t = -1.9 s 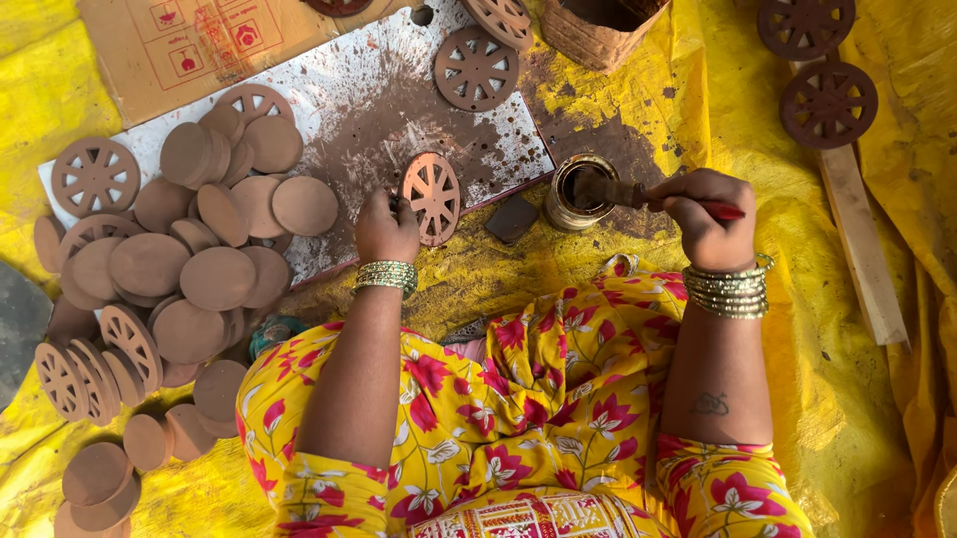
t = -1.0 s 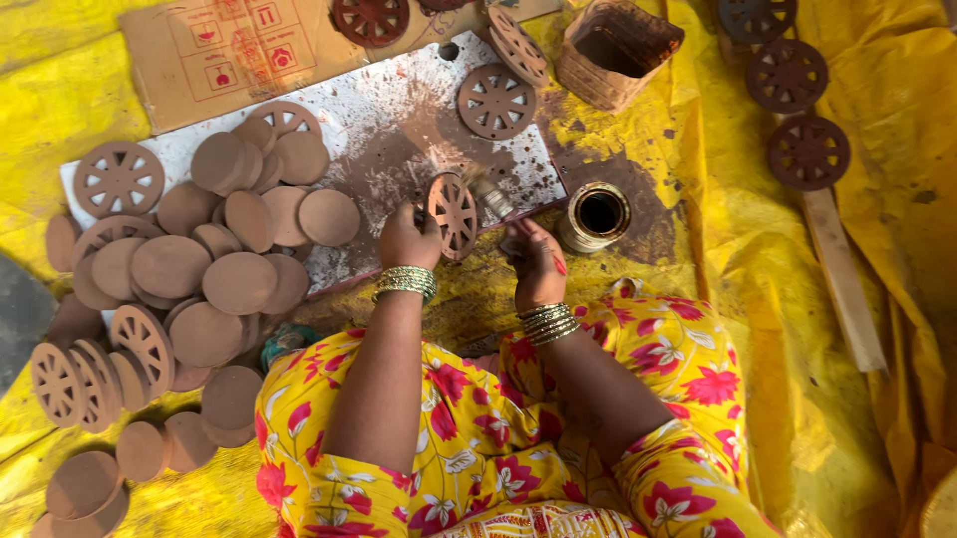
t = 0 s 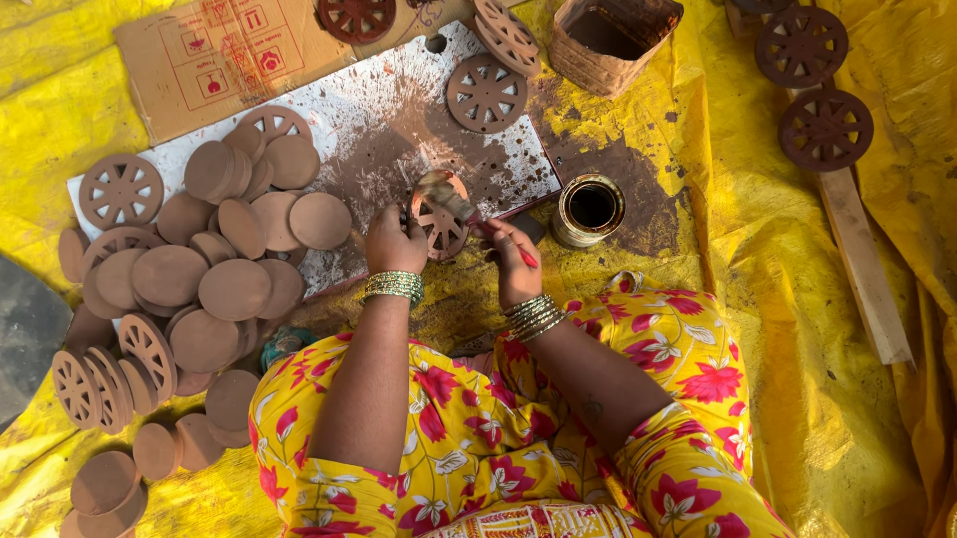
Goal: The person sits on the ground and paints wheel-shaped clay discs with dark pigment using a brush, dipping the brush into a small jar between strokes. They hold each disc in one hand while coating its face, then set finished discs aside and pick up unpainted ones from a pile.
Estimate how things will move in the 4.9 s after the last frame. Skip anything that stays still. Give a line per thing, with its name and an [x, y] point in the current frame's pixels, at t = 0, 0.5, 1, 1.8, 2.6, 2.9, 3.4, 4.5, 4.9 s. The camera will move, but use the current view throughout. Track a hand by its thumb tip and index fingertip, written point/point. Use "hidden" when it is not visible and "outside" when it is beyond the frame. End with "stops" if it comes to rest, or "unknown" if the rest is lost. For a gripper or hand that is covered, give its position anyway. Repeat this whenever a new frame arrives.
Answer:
spoked clay wheel disc: [441, 215] [439, 213] [432, 214] [422, 220] [427, 217] [427, 217] [432, 217] [443, 214] [446, 218]
red-handled paintbrush: [486, 226] [497, 212] [504, 232] [487, 233] [461, 270] [475, 252] [476, 258] [480, 258] [484, 224]
left hand: [412, 221]/[399, 210] [410, 219]/[397, 208] [405, 219]/[389, 207] [394, 227]/[378, 212] [399, 226]/[381, 209] [402, 226]/[392, 217] [408, 225]/[397, 212] [420, 224]/[407, 206] [419, 221]/[421, 216]
right hand: [501, 230]/[488, 217] [518, 217]/[507, 205] [521, 227]/[508, 224] [503, 231]/[505, 228] [462, 274]/[468, 275] [483, 253]/[487, 256] [486, 250]/[486, 253] [496, 240]/[486, 250] [492, 238]/[491, 234]

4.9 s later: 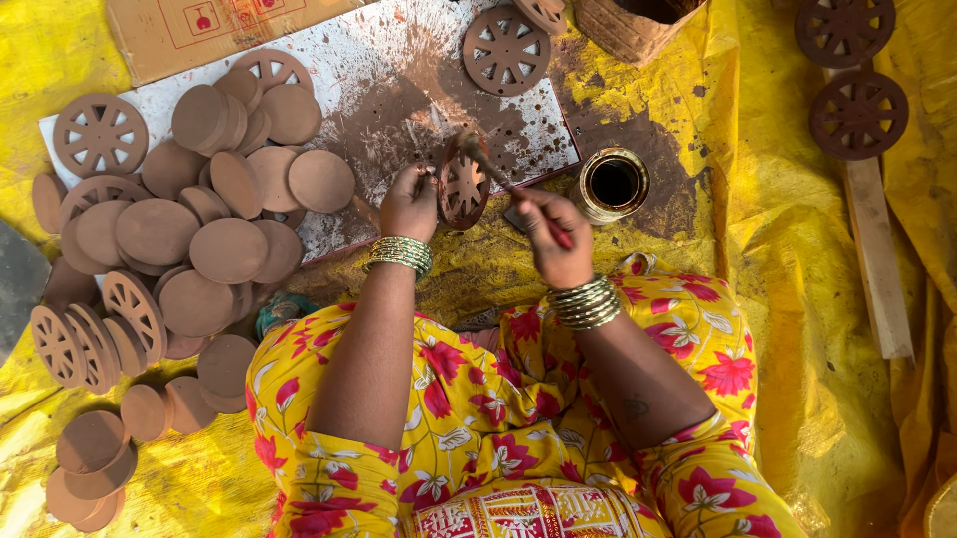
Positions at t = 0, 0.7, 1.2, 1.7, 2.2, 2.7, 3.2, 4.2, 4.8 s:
spoked clay wheel disc: [462, 182] [465, 177] [467, 179] [482, 185] [472, 184] [465, 198] [460, 202] [464, 175] [473, 175]
red-handled paintbrush: [514, 191] [510, 213] [512, 218] [524, 225] [528, 224] [524, 228] [563, 186] [527, 195] [545, 172]
left hand: [430, 184]/[433, 179] [439, 183]/[436, 169] [442, 185]/[438, 170] [450, 185]/[454, 181] [450, 178]/[448, 165] [449, 180]/[446, 177] [442, 205]/[433, 170] [440, 183]/[433, 163] [443, 184]/[443, 158]
right hand: [523, 208]/[520, 203] [516, 229]/[516, 214] [526, 234]/[524, 227] [536, 236]/[531, 223] [539, 238]/[533, 225] [537, 237]/[532, 227] [575, 190]/[570, 180] [529, 204]/[528, 191] [554, 183]/[553, 170]

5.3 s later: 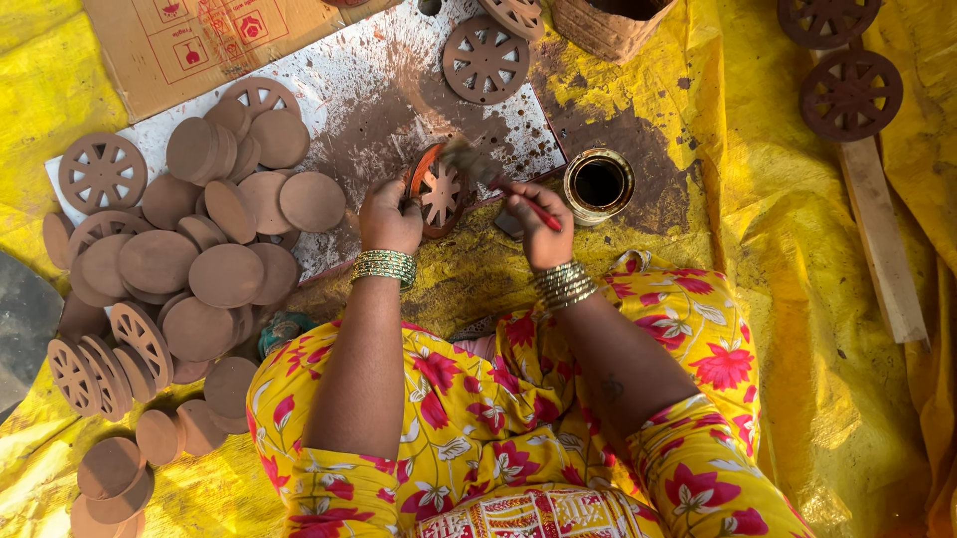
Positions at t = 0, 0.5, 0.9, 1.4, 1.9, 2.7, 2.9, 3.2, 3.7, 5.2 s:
red-handled paintbrush: [505, 187] [502, 193] [499, 211] [490, 228] [488, 257] [487, 248] [493, 203] [483, 223] [479, 229] [469, 235]
left hand: [413, 201]/[407, 178] [415, 198]/[407, 179] [413, 197]/[408, 184] [403, 195]/[391, 178] [405, 197]/[393, 171] stops
right hand: [513, 198]/[510, 186] [510, 200]/[508, 188] [505, 214]/[501, 214] [501, 226]/[498, 232] [510, 248]/[500, 250] [511, 241]/[500, 242] [505, 213]/[499, 209] [490, 233]/[488, 226] [487, 238]/[487, 233] [474, 252]/[466, 233]

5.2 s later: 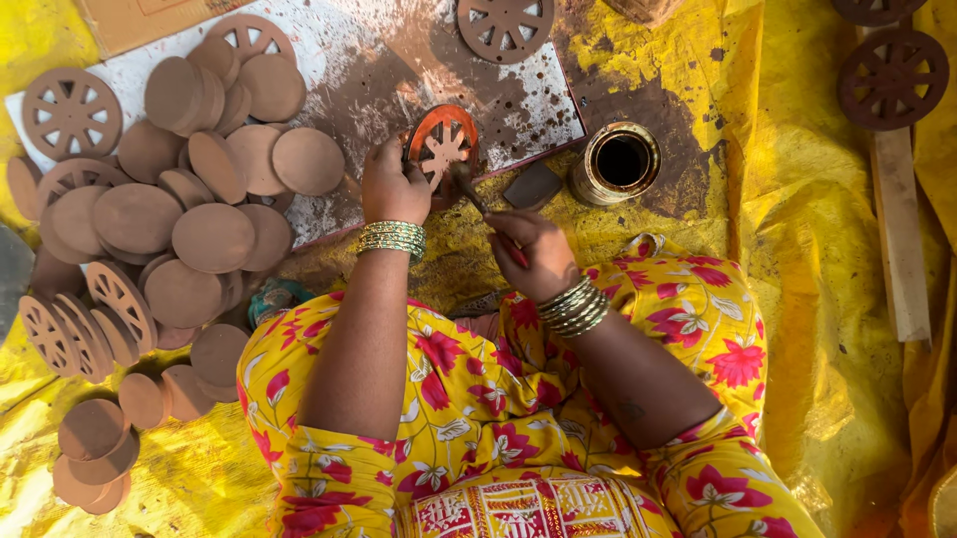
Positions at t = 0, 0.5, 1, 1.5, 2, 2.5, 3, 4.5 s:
red-handled paintbrush: [489, 218] [505, 206] [501, 189] [501, 193] [511, 185] [509, 193] [515, 186] [521, 178]
right hand: [494, 238]/[487, 216] [508, 221]/[509, 204] [509, 201]/[504, 189] [508, 204]/[501, 193] [521, 194]/[514, 181] [518, 202]/[511, 195] [528, 192]/[523, 184] [524, 190]/[523, 171]

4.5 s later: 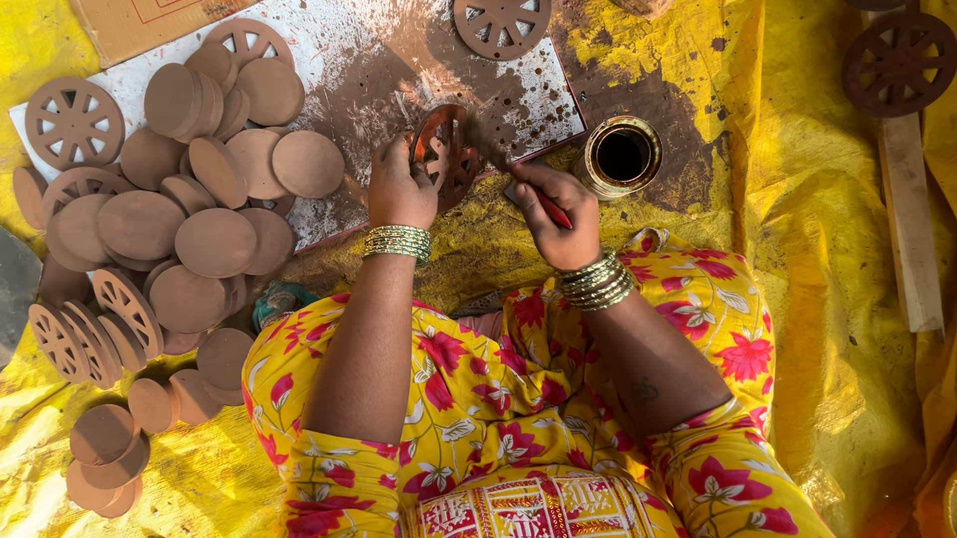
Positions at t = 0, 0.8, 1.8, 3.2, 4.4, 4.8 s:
red-handled paintbrush: [519, 176] [492, 195] [507, 203] [494, 208] [491, 213] [494, 198]
right hand: [523, 188]/[521, 169] [498, 211]/[495, 195] [518, 218]/[512, 201] [495, 232]/[495, 217] [485, 232]/[483, 219] [492, 217]/[490, 207]

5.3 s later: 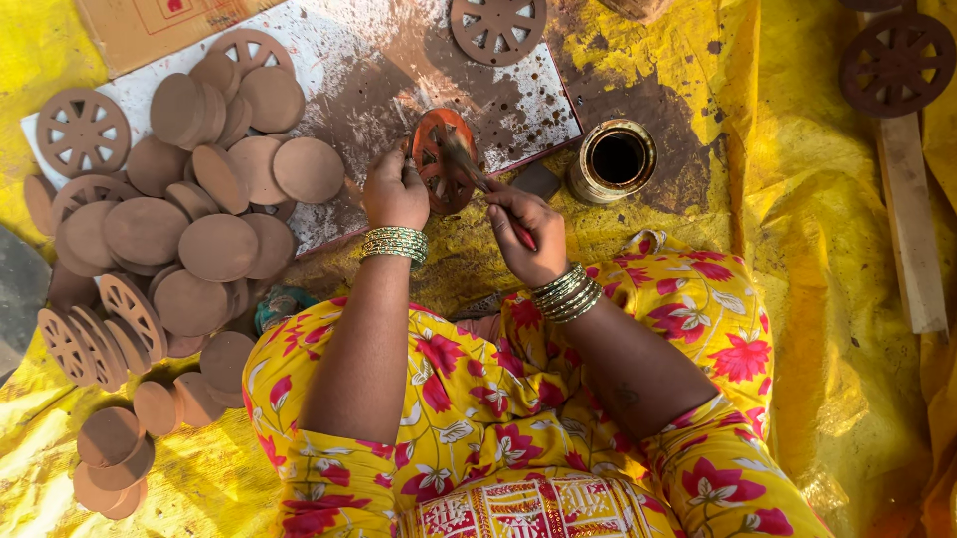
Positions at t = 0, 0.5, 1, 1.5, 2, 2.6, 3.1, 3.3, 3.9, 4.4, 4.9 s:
red-handled paintbrush: [490, 193] [495, 219] [483, 229] [484, 231] [490, 210] [487, 207] [490, 225] [496, 191] [498, 188] [514, 163] [538, 149]
left hand: [407, 164]/[402, 143] [406, 160]/[402, 152] [405, 170]/[400, 155] [407, 166]/[403, 153] [406, 168]/[402, 152] [408, 165]/[405, 148] [406, 171]/[397, 145] [402, 168]/[392, 149] [400, 167]/[370, 123] [417, 163]/[398, 141] [414, 165]/[421, 140]
right hand: [491, 208]/[488, 199] [497, 230]/[490, 224] [490, 240]/[478, 232] [494, 244]/[485, 234] [496, 226]/[491, 216] [491, 229]/[488, 217] [495, 242]/[490, 235] [500, 210]/[496, 199] [495, 196]/[492, 187] [521, 175]/[516, 168] [539, 167]/[537, 157]

